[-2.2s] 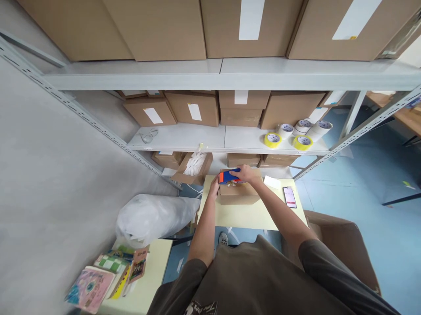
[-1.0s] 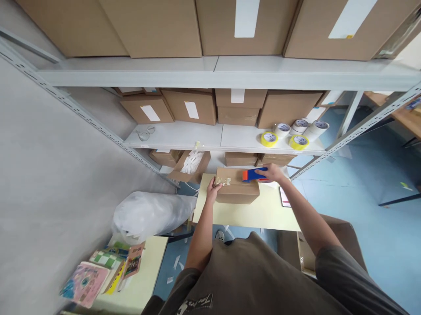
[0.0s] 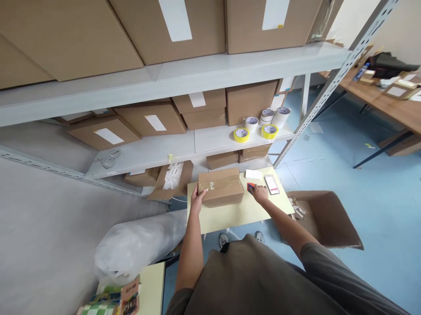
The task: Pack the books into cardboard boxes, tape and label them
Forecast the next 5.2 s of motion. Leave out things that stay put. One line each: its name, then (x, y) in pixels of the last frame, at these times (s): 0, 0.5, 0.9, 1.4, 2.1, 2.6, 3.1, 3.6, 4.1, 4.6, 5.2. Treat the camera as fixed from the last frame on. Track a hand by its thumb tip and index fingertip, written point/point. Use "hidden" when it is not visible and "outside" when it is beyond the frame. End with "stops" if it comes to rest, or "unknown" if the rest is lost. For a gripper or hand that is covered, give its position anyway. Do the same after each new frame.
white label: hidden hidden hidden hidden hidden hidden hidden hidden (253, 173) (244, 171) (230, 170)
left hand: (206, 189)/(200, 182) (206, 190)/(201, 182) (208, 185)/(206, 182) (207, 181)/(204, 181) (215, 205)/(207, 201) (218, 189)/(213, 182) (246, 171)/(243, 167) (248, 175)/(245, 175) (247, 174)/(248, 176) (238, 169)/(237, 172) (223, 170)/(222, 175)
right hand: (251, 188)/(255, 190) (262, 203)/(259, 193) (239, 181)/(240, 178) (234, 179)/(239, 179) unknown

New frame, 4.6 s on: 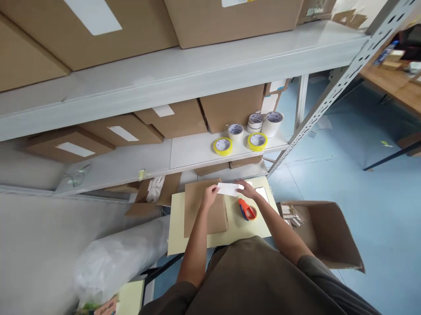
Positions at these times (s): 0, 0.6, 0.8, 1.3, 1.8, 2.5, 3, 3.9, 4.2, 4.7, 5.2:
white label: (228, 189) (210, 190) (215, 191) (198, 205) (183, 211) (193, 213) (196, 213) (223, 222) (206, 215) (159, 213) (131, 229)
label backing paper: hidden hidden hidden hidden hidden hidden hidden hidden (217, 221) (185, 210) hidden
stack of white labels: (235, 189) (242, 187) (240, 187) (243, 189) stops
left hand: (220, 188)/(220, 191) (201, 191)/(201, 194) (208, 193)/(209, 196) (197, 214)/(197, 208) (183, 221)/(185, 221) (192, 222)/(193, 223) (198, 221)/(195, 215) (223, 224)/(224, 222) (197, 216)/(202, 213) (151, 219)/(158, 217) (127, 238)/(135, 235)
right hand: (238, 190)/(234, 185) (238, 186)/(238, 184) (237, 189)/(237, 184) (197, 209)/(201, 210) (192, 226)/(196, 226) (203, 225)/(206, 227) (205, 226)/(207, 227) (220, 225)/(224, 224) (222, 220)/(228, 220) (183, 211)/(191, 208) (144, 204)/(151, 201)

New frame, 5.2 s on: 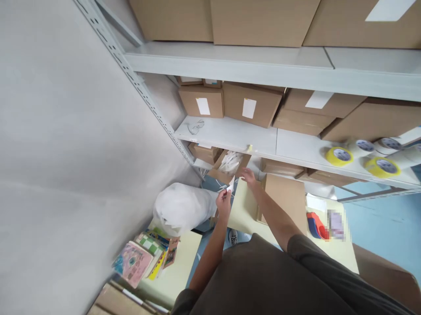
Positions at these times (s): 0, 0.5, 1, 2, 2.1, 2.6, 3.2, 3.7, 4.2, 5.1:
small cardboard box: (284, 201) (284, 201) (284, 201) (277, 199) (277, 199) (274, 194) (275, 194) (334, 216) outside (363, 291)
white label: (231, 185) (276, 189) (285, 197) (282, 197) (282, 197) hidden hidden hidden hidden hidden
left hand: (229, 191)/(230, 191) (278, 202)/(275, 193) (281, 202)/(279, 208) (286, 206)/(280, 191) (286, 205)/(279, 191) (263, 198)/(260, 193) (280, 222)/(270, 199) (362, 257)/(353, 226) outside outside
right hand: (239, 170)/(242, 170) (281, 196)/(279, 199) (288, 204)/(288, 204) (301, 213)/(296, 212) (300, 213)/(295, 212) (280, 212)/(280, 202) (298, 219)/(301, 209) (393, 275)/(397, 265) outside outside

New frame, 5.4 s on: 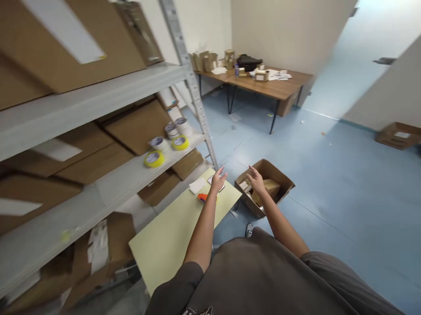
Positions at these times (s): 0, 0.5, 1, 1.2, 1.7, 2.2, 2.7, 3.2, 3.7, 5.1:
orange and blue tape dispenser: (203, 198) (203, 198) (206, 199) (210, 198) (206, 200) (172, 207) (148, 222) (145, 198) (130, 184) (132, 184)
left hand: (227, 172)/(224, 166) (171, 211)/(168, 204) (196, 210)/(193, 205) (203, 212)/(201, 208) (192, 213)/(191, 210) (146, 221)/(152, 212) (115, 234)/(123, 230) (102, 219)/(105, 212) (98, 240)/(79, 244) outside
right hand: (246, 174)/(247, 166) (192, 197)/(193, 188) (208, 200)/(206, 196) (209, 207)/(208, 202) (204, 205)/(205, 202) (170, 220)/(174, 207) (151, 231)/(151, 215) (151, 203)/(148, 196) (133, 186)/(131, 182) outside

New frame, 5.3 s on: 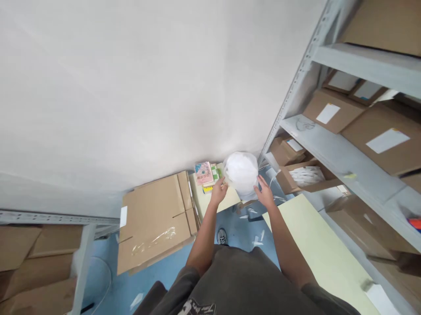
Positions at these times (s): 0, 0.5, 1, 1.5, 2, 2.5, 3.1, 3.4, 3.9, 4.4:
pink book: (204, 172) (204, 172) (204, 173) (200, 178) (208, 169) (263, 181) (380, 267) (399, 275) (398, 255) (419, 277)
left hand: (228, 184)/(226, 177) (202, 183)/(199, 177) (205, 181)/(200, 180) (197, 183)/(195, 186) (205, 179)/(203, 178) (252, 190)/(251, 179) (352, 262)/(349, 244) (363, 260)/(362, 245) (387, 257)/(391, 248) (375, 253)/(379, 241)
right hand: (255, 186)/(255, 176) (224, 177)/(223, 168) (218, 182)/(218, 174) (212, 186)/(210, 179) (216, 173)/(218, 168) (271, 193)/(274, 187) (394, 299)/(390, 281) (410, 308)/(409, 293) (398, 279)/(408, 275) (416, 299)/(418, 290)

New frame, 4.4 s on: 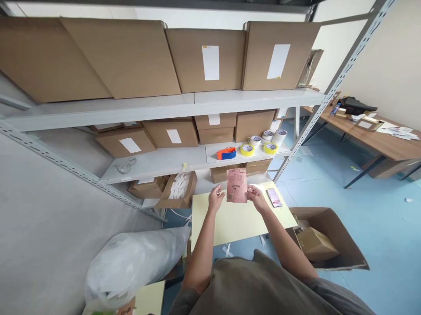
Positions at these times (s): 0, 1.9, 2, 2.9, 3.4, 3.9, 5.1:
pink book: (237, 186) (228, 204) (221, 205) (200, 203) stops
left hand: (229, 192)/(225, 184) (227, 218)/(227, 211) (220, 219)/(220, 211) (200, 205)/(194, 198) unknown
right hand: (245, 193)/(244, 187) (235, 210)/(234, 211) (228, 210)/(227, 212) (227, 205)/(227, 199) (238, 214)/(238, 209) (228, 201)/(229, 194) (230, 157)/(227, 152)

